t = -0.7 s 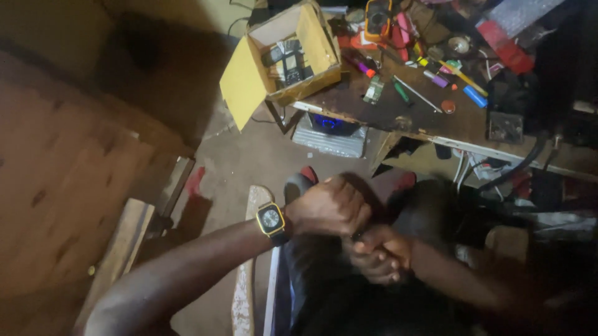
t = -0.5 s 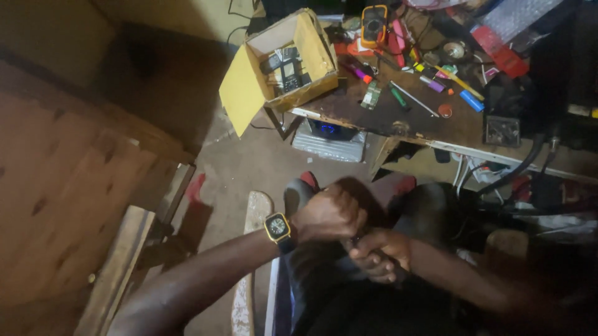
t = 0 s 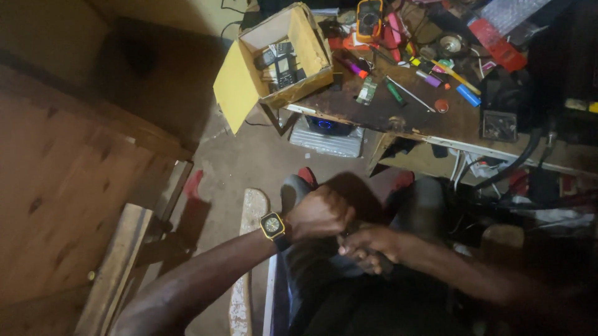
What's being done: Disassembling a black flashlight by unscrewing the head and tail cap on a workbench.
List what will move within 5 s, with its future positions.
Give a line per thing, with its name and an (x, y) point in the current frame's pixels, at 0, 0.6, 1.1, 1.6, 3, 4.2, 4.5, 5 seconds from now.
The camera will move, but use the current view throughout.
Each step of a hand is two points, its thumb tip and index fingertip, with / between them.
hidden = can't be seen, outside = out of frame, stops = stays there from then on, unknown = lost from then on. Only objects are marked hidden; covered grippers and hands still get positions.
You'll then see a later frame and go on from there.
black flashlight: (355, 239) (375, 223) (377, 185) (390, 205) (378, 184) (377, 183) (370, 176) (350, 159)
left hand: (349, 212)/(339, 214) (369, 194)/(368, 171) (382, 227)/(382, 214) (404, 239)/(398, 226) (370, 195)/(359, 200) (362, 186)/(361, 191) (355, 181)/(353, 185) (337, 167)/(335, 171)
right hand: (342, 252)/(351, 249) (369, 233)/(378, 242) (367, 204)/(360, 191) (412, 157)/(391, 155) (374, 160)/(383, 169) (391, 144)/(392, 162) (383, 138)/(382, 155) (363, 112)/(359, 133)

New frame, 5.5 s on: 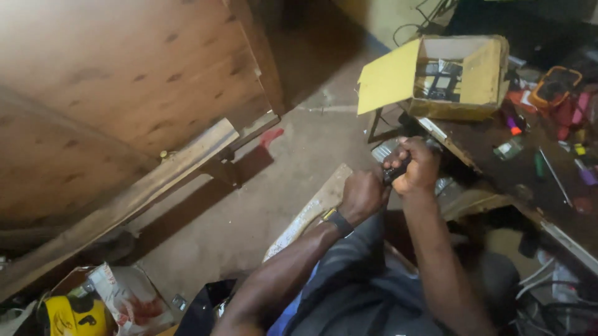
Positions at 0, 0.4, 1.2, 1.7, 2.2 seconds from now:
black flashlight: (392, 173) (375, 177) (374, 189) (386, 186) (379, 185)
left hand: (388, 184)/(378, 181) (378, 189)/(369, 188) (384, 218)/(374, 222) (403, 214)/(393, 222) (385, 216)/(381, 210)
right hand: (401, 138)/(407, 150) (376, 147)/(383, 154) (402, 141)/(364, 151) (411, 144)/(386, 155) (409, 153)/(396, 140)

